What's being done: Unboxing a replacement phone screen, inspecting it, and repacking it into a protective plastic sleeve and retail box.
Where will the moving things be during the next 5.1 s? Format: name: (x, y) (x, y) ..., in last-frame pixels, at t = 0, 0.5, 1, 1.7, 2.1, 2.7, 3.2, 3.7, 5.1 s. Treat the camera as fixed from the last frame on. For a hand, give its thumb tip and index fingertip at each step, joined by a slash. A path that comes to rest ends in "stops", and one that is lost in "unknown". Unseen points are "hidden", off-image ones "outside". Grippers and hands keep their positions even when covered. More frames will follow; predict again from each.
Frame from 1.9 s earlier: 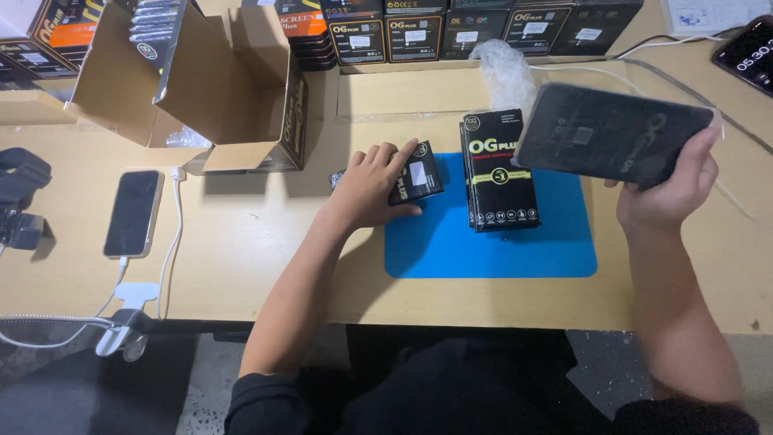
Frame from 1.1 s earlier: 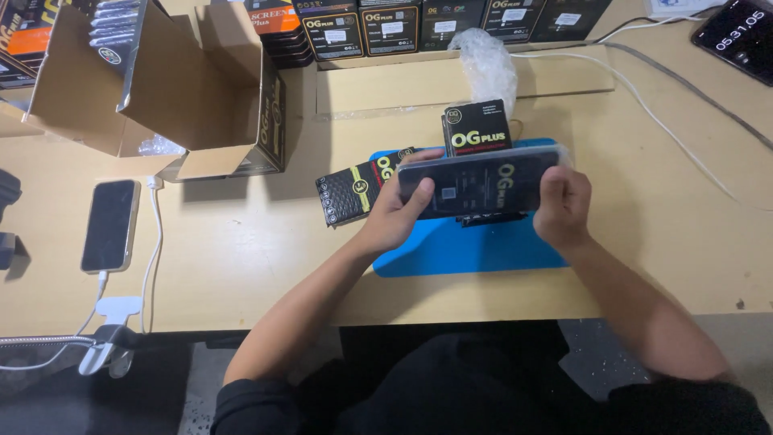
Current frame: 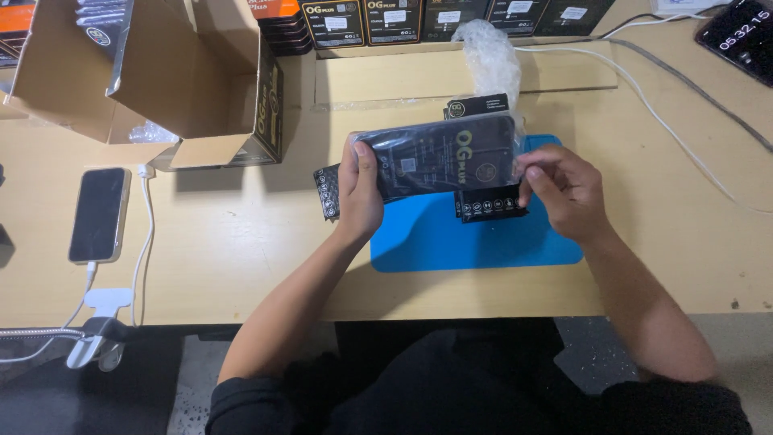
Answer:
black replacement phone screen: (437, 157) (440, 163) (445, 172) (460, 176) (469, 168) (561, 117) (544, 122) (475, 162) (478, 163)
clear plastic sleeve: (438, 156) (441, 162) (444, 172) (455, 176) (449, 173) (390, 130) (372, 149) (336, 159) (336, 159)
clear OG Plus printed protective film: hidden hidden hidden (460, 176) (469, 168) (561, 117) (544, 122) (475, 162) (471, 169)
left hand: (354, 143)/(384, 153) (360, 147)/(387, 159) (362, 150)/(390, 162) (378, 155)/(409, 161) (373, 155)/(408, 155) (333, 109)/(354, 118) (363, 123)/(349, 103) (416, 161)/(433, 149) (437, 195)/(434, 147)
right hand: (534, 167)/(521, 157) (531, 166)/(519, 163) (520, 174)/(510, 178) (522, 183)/(520, 186) (538, 161)/(529, 174) (634, 114)/(607, 100) (613, 121)/(589, 113) (548, 159)/(536, 154) (513, 182)/(517, 185)

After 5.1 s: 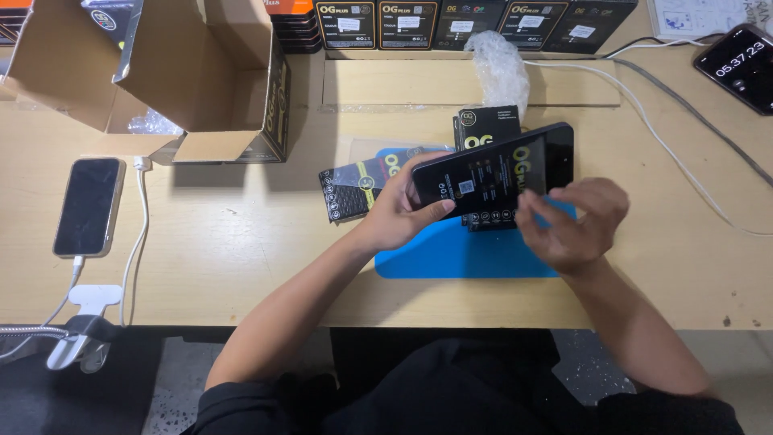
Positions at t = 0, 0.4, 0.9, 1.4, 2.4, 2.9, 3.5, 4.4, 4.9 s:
black replacement phone screen: (493, 173) (475, 144) (475, 135) (477, 139) (464, 159) (457, 146) (478, 195) (478, 208) (471, 210)
clear OG Plus printed protective film: (486, 179) (460, 209) (477, 215) (489, 202) (449, 228) (461, 183) (478, 190) (480, 186) (476, 184)
left hand: (450, 203)/(449, 155) (430, 187)/(428, 140) (427, 184)/(426, 142) (428, 195)/(431, 142) (407, 199)/(420, 147) (411, 182)/(423, 150) (432, 184)/(447, 182) (427, 167)/(422, 206) (422, 162)/(426, 191)
right hand: (526, 193)/(530, 197) (501, 247)/(500, 256) (538, 231)/(550, 233) (569, 194)/(569, 199) (528, 237)/(534, 234) (540, 196)/(542, 198) (554, 176)/(550, 189) stops

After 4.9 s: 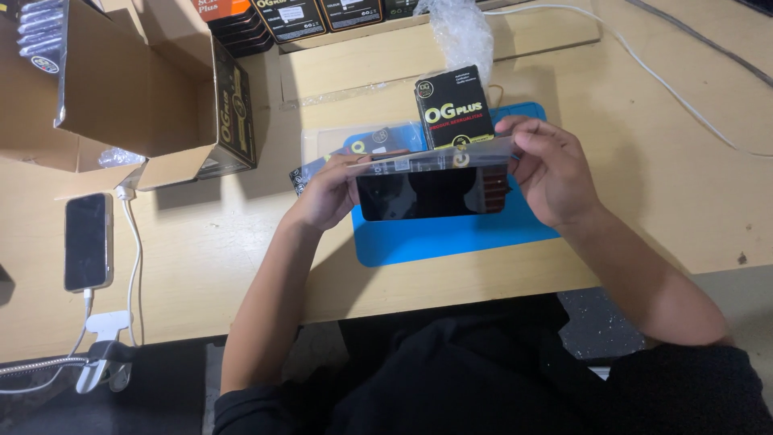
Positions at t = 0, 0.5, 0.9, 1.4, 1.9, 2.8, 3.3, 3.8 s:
black replacement phone screen: (429, 190) (430, 186) (423, 188) (430, 178) (425, 152) (447, 139) (424, 126) (428, 117)
clear OG Plus printed protective film: (432, 161) (431, 161) (423, 167) (439, 174) (437, 158) (447, 139) (424, 126) (428, 117)
left hand: (370, 148)/(378, 178) (367, 150)/(389, 166) (365, 154)/(395, 161) (373, 163)/(395, 183) (365, 153)/(390, 154) (385, 162)/(408, 133) (363, 158)/(385, 127) (358, 159)/(386, 123)
right hand: (520, 135)/(515, 150) (521, 141)/(519, 154) (512, 151)/(511, 164) (525, 151)/(525, 163) (525, 142)/(524, 148) (420, 231)/(408, 193) (461, 170)/(461, 121) (540, 113)/(518, 74)

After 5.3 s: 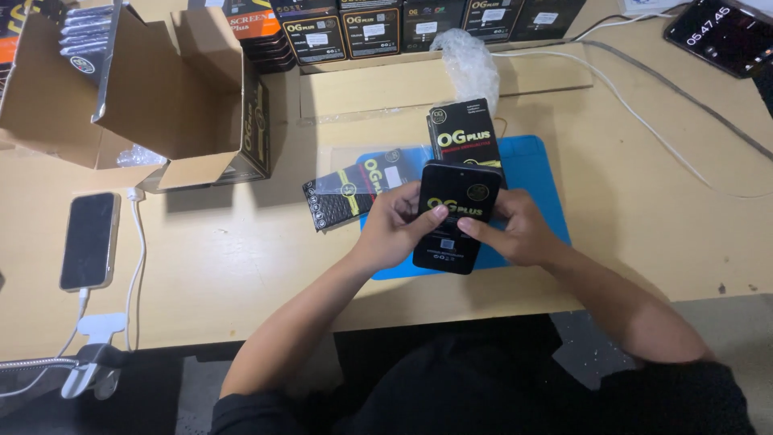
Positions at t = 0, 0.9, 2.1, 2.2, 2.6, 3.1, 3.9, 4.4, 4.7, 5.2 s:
black replacement phone screen: (454, 217) (450, 237) (451, 202) (435, 188) (437, 183) (457, 219) (471, 231) stops
clear OG Plus printed protective film: (454, 217) (450, 237) (451, 202) (435, 188) (435, 183) hidden hidden hidden hidden hidden
left hand: (447, 211)/(452, 199) (417, 189)/(437, 194) (442, 214)/(450, 189) (432, 205)/(439, 178) (438, 199)/(432, 157) (453, 227)/(457, 179) (470, 253)/(464, 194) (472, 253)/(468, 196) stops
right hand: (461, 221)/(453, 210) (455, 239)/(444, 227) (531, 166)/(479, 162) (493, 205)/(473, 166) (454, 242)/(455, 193) (456, 247)/(466, 191) (478, 245)/(477, 160) (478, 239)/(474, 164) (485, 228)/(474, 164) (489, 232)/(476, 171)

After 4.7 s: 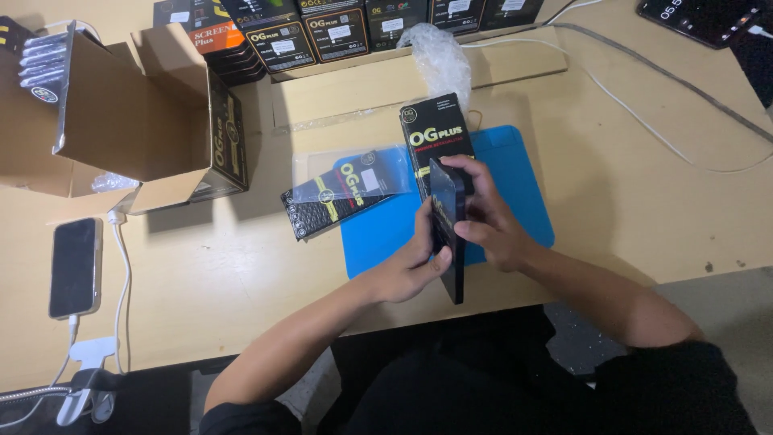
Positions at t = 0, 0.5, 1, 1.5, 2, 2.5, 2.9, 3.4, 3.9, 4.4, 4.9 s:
black replacement phone screen: (448, 227) (449, 228) (436, 232) (413, 192) (416, 185) (417, 186) (411, 181) (396, 168) (388, 166) stops
left hand: (451, 249)/(443, 189) (453, 249)/(442, 189) (429, 254)/(455, 201) (376, 192)/(430, 192) (388, 195)/(414, 181) (402, 199)/(418, 183) (412, 202)/(411, 173) (396, 192)/(386, 168) (394, 191)/(380, 166) stops
right hand: (458, 223)/(444, 159) (463, 227)/(447, 166) (447, 226)/(442, 155) (449, 205)/(449, 153) (456, 201)/(449, 155) (457, 200)/(449, 158) (455, 199)/(447, 155) (437, 216)/(433, 173) (434, 225)/(429, 170) stops

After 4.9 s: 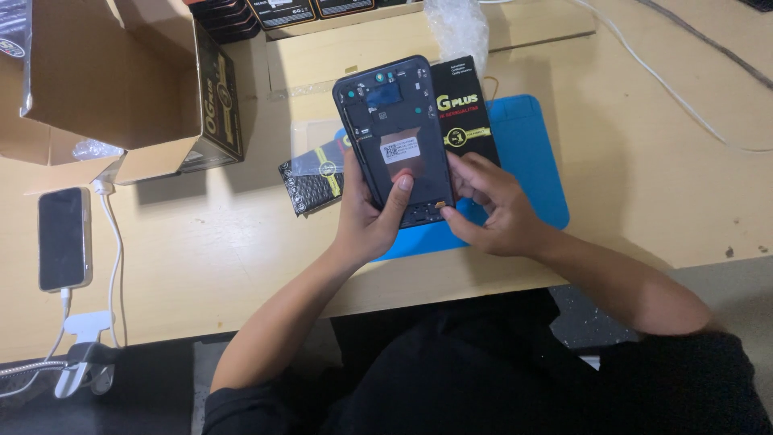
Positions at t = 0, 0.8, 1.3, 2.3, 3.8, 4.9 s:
black replacement phone screen: (396, 143) (414, 166) (444, 200) (432, 264) (420, 172) (419, 151)
left hand: (403, 175)/(386, 139) (416, 191)/(398, 133) (442, 233)/(438, 157) (423, 268)/(427, 192) (415, 190)/(419, 156) (388, 185)/(355, 146)
right hand: (442, 213)/(442, 150) (430, 244)/(429, 179) (443, 203)/(460, 102) (422, 264)/(419, 261) (414, 124)/(405, 97) (455, 190)/(468, 135)

